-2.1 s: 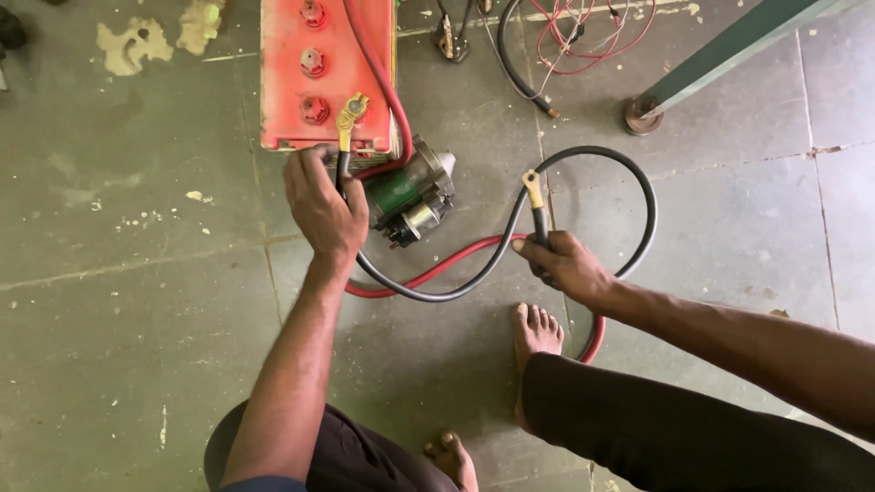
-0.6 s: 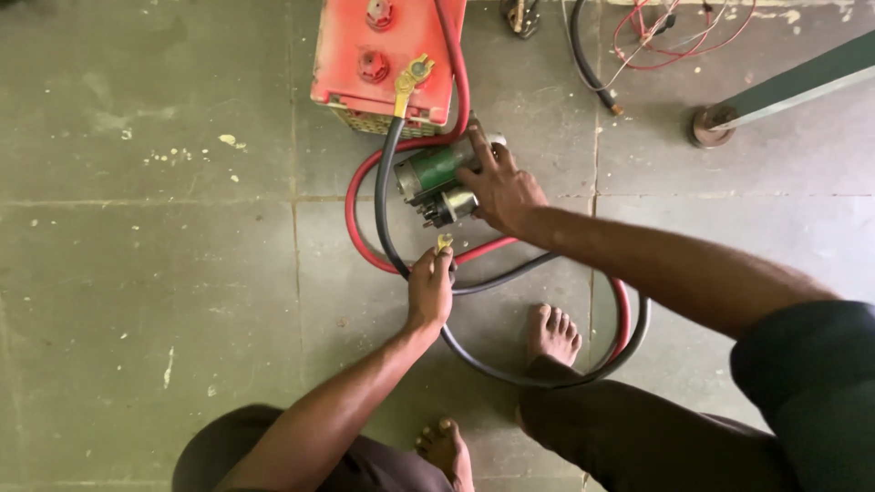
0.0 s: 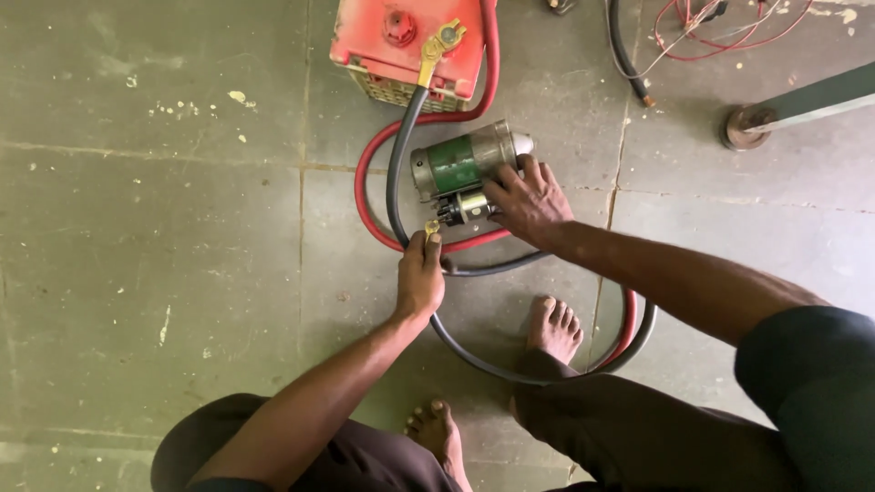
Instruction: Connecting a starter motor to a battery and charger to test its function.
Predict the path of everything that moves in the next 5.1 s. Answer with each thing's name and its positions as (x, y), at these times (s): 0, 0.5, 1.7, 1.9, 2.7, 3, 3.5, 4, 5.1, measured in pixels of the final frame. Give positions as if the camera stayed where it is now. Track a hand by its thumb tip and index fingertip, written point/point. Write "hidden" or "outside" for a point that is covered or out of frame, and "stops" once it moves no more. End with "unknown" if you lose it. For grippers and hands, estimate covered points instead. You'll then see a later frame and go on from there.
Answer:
thick black battery cable: (550, 251) (549, 253) (540, 254) (537, 256) (574, 240) (617, 229) hidden hidden (645, 294)
thick red battery cable: (362, 205) (362, 205) (362, 205) (362, 205) (362, 205) (362, 205) (362, 205) (432, 231) (357, 219)
left hand: (436, 235)/(446, 242) (432, 238)/(435, 233) (442, 224)/(442, 210) (445, 225)/(451, 216) (472, 251)/(474, 247) (579, 287)/(584, 263) (624, 387)/(624, 375) (687, 400)/(713, 401) (676, 244)/(679, 237)
right hand: (498, 217)/(487, 185) (496, 214)/(486, 186) (489, 205)/(486, 187) (489, 201)/(484, 186) (496, 254)/(495, 248) (601, 259)/(580, 268) unknown

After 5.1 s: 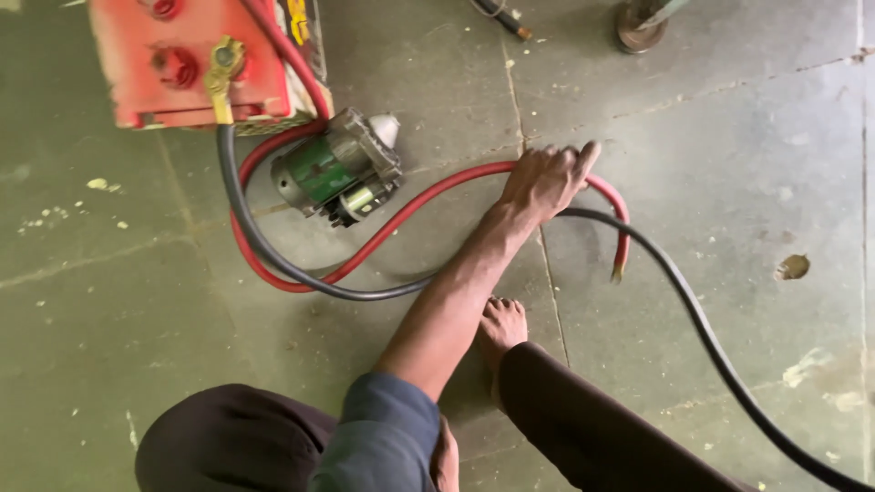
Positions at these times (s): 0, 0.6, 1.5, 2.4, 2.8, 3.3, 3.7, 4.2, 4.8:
thick black battery cable: (581, 213) (466, 222) (438, 209) (383, 144) (373, 136) (365, 143) (369, 150) (379, 142) (385, 89)
thick red battery cable: (253, 260) (213, 228) (173, 238) (145, 246) (152, 246) (161, 246) (171, 248) (176, 245) (175, 240)
left hand: (576, 167)/(578, 156) (514, 291)/(500, 283) (340, 239)/(357, 234) (319, 234)/(322, 243) (319, 231)/(323, 242) (319, 228)/(323, 239) (321, 227)/(325, 243) (316, 228)/(319, 234) (317, 227)/(326, 245)
right hand: (476, 323)/(473, 306) (603, 218)/(594, 214) (412, 306)/(423, 290) (348, 197)/(370, 193) (339, 208)/(357, 177) (338, 200)/(351, 180) (335, 201)/(354, 160) (332, 181)/(364, 189) (374, 175)/(378, 162)

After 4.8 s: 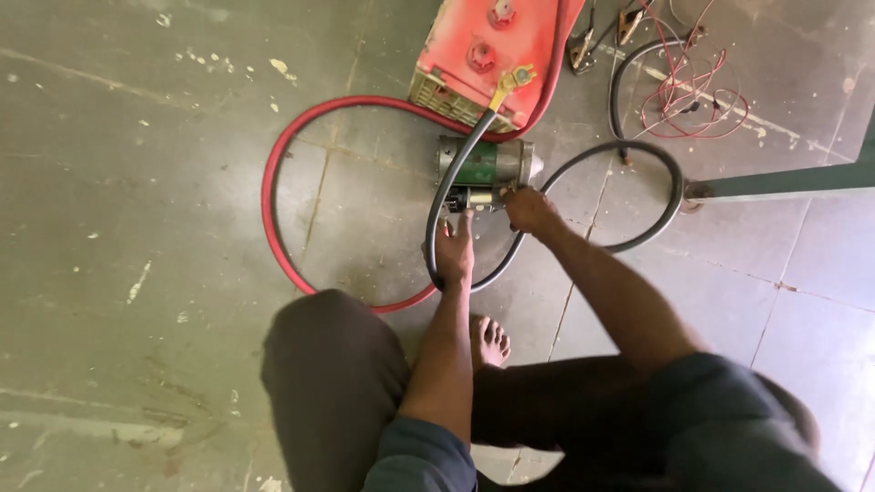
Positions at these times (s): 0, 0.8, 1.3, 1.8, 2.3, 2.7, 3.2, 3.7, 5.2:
green and silver starter motor: (487, 168) (487, 168) (487, 168) (487, 168) (495, 188) (494, 185) (493, 187) (489, 187) (481, 203)
thick black battery cable: (563, 167) (579, 193) (587, 197) (586, 199) (580, 190) (580, 188) (579, 191) (576, 193) (553, 207)
thick red battery cable: (283, 139) (296, 152) (309, 148) (305, 150) (300, 148) (304, 139) (312, 135) (325, 130) (337, 107)
left hand: (473, 214)/(454, 231) (442, 227)/(451, 234) (452, 226)/(458, 229) (454, 223)/(455, 228) (458, 225)/(460, 227) stops
right hand: (507, 210)/(509, 204) (512, 206)/(529, 218) (518, 207)/(535, 219) (519, 211)/(537, 222) (519, 211)/(538, 218) (523, 210)/(539, 216) (521, 212)/(539, 218) (530, 211)/(537, 215) (516, 224)/(537, 223)

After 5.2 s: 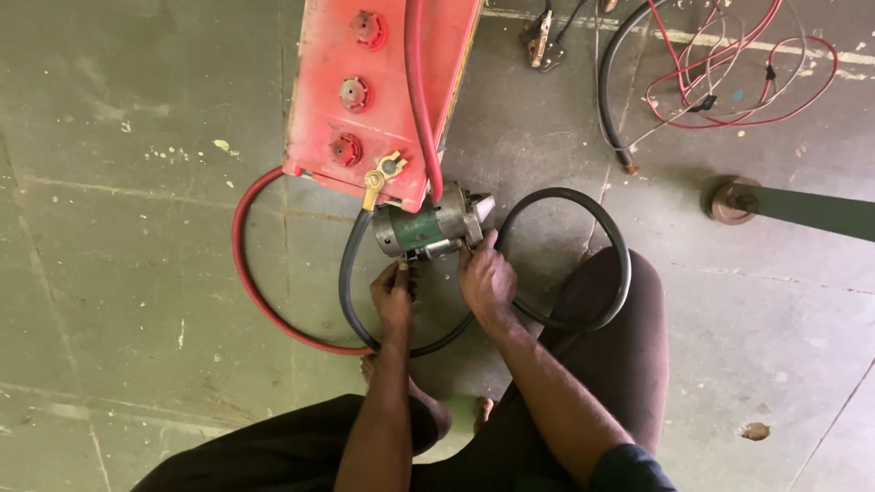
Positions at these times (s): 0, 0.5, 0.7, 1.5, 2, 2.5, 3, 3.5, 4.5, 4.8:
thick red battery cable: (242, 208) (247, 207) (245, 209) (248, 210) (252, 205) (247, 203) (243, 214) (244, 214) (251, 218) (260, 215)
left hand: (403, 264)/(412, 264) (402, 267)/(413, 269) (401, 268)/(411, 270) (402, 269)/(411, 270) (402, 268)/(414, 273) (401, 269)/(412, 274) (401, 275)/(413, 279) (403, 275)/(409, 273) (399, 271)/(401, 277) (398, 270)/(399, 279)

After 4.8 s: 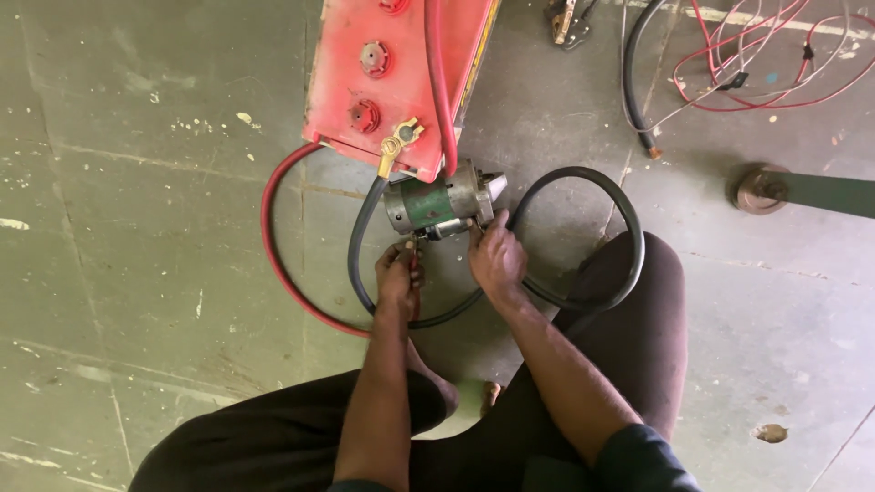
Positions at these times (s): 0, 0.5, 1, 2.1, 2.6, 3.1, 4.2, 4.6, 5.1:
thick black battery cable: (530, 191) (527, 189) (520, 187) (511, 187) (518, 185) (513, 169) (517, 174) (511, 172) (510, 170)
thick red battery cable: (272, 182) (281, 185) (279, 187) (293, 196) (297, 193) (295, 196) (300, 203) (296, 200) (293, 197)
left hand: (410, 243)/(411, 251) (408, 246)/(411, 247) (418, 245)/(424, 248) (419, 244)/(425, 256) (420, 237)/(431, 250) (413, 230)/(425, 244) (419, 241)/(431, 246) (421, 244)/(430, 250) (415, 239)/(429, 261)
right hand: (470, 226)/(505, 214) (473, 226)/(507, 213) (472, 225)/(506, 211) (466, 227)/(500, 211) (464, 226)/(500, 211) (462, 239)/(486, 235) (468, 240)/(493, 235) (469, 238)/(495, 229) (471, 234)/(496, 220)

